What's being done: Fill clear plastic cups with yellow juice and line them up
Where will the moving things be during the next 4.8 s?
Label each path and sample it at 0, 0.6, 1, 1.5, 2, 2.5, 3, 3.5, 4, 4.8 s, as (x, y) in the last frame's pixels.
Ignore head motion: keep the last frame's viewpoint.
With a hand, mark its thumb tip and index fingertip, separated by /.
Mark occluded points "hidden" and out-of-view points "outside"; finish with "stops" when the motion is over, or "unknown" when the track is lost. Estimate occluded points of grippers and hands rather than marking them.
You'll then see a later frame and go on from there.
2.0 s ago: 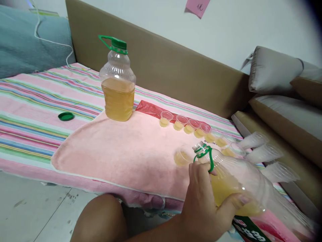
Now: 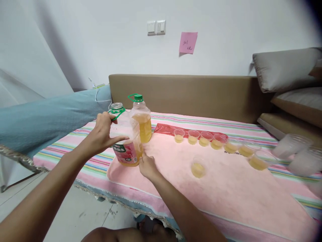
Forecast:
open juice jug with pink label: (126, 138) (133, 135) stops
clear plastic cup of juice: (198, 167) (198, 167) (198, 167) (198, 167) (198, 167) (198, 167) (199, 164) (199, 164) (210, 159) (239, 153)
left hand: (129, 137)/(119, 124) (130, 118)/(115, 109) (183, 133)/(180, 141) (163, 126)/(164, 131) (174, 134)/(172, 138) (186, 141)/(183, 147) (188, 149)/(184, 156) stops
right hand: (140, 158)/(139, 151) (207, 170)/(196, 165) (233, 157)/(227, 157) (208, 160)/(218, 157) (200, 165)/(214, 159) (198, 166)/(211, 158) (199, 165)/(210, 159) (200, 164)/(209, 158) (211, 160)/(220, 155) (237, 149)/(253, 148)

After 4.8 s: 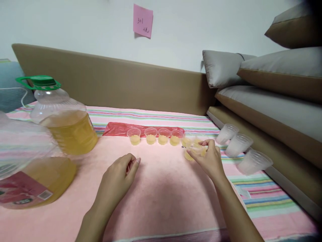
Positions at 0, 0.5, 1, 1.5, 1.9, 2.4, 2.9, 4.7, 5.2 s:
left hand: (139, 161)/(133, 171) (139, 161)/(134, 171) (139, 161)/(133, 171) (139, 162)/(133, 172) (139, 162)/(133, 172) (140, 162)/(133, 172) (139, 162)/(133, 173) (153, 184)/(147, 195) (144, 192)/(134, 206)
right hand: (190, 149)/(203, 146) (191, 148)/(203, 146) (192, 149)/(203, 147) (193, 150)/(204, 145) (193, 149)/(205, 143) (193, 149)/(204, 145) (197, 146)/(207, 142) unknown

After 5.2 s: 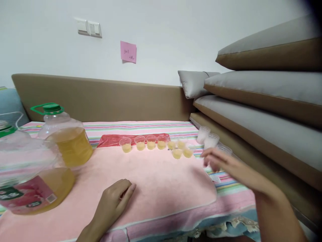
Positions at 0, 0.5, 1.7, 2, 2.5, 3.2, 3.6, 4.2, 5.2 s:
stack of clear plastic cups: (224, 151) (224, 151) (226, 155) (205, 153) (156, 165) (152, 168) (152, 168) (152, 169) (160, 164)
left hand: (134, 186)/(127, 199) (148, 172)/(143, 184) (150, 176)/(145, 188) (153, 180)/(151, 182) (155, 181)/(138, 162) (153, 177)/(138, 163) (153, 177)/(137, 163) (151, 176)/(137, 162) (130, 166)/(111, 156)
right hand: (208, 160)/(204, 163) (216, 158)/(240, 154) (216, 156)/(240, 152) (196, 160)/(219, 149) (160, 172)/(167, 157) (158, 173)/(160, 162) (159, 174)/(158, 165) (158, 173)/(157, 166) (161, 169)/(167, 161)

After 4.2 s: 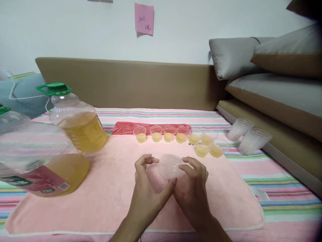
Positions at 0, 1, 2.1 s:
stack of clear plastic cups: (171, 168) (182, 163) (279, 161)
empty clear plastic cup: hidden (145, 154) (159, 169)
left hand: (170, 177)/(151, 158) (143, 163)/(119, 149) (161, 176)/(151, 156)
right hand: (180, 175)/(180, 168) (184, 170)/(193, 161) (264, 161)/(312, 165)

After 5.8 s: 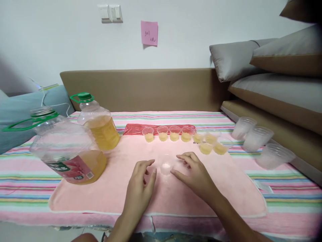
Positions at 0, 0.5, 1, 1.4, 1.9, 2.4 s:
open juice jug with pink label: (68, 149) (68, 149) (68, 149) (68, 149) (68, 149) (66, 157)
left hand: (154, 169)/(154, 162) (157, 176)/(157, 162) (157, 175)/(156, 162) (150, 169)/(148, 162) (48, 143)/(10, 133) (55, 135)/(28, 148)
right hand: (174, 168)/(176, 157) (179, 167)/(174, 162) (179, 165)/(177, 157) (183, 162)/(180, 157) (162, 231)/(160, 214) (165, 225)/(164, 220)

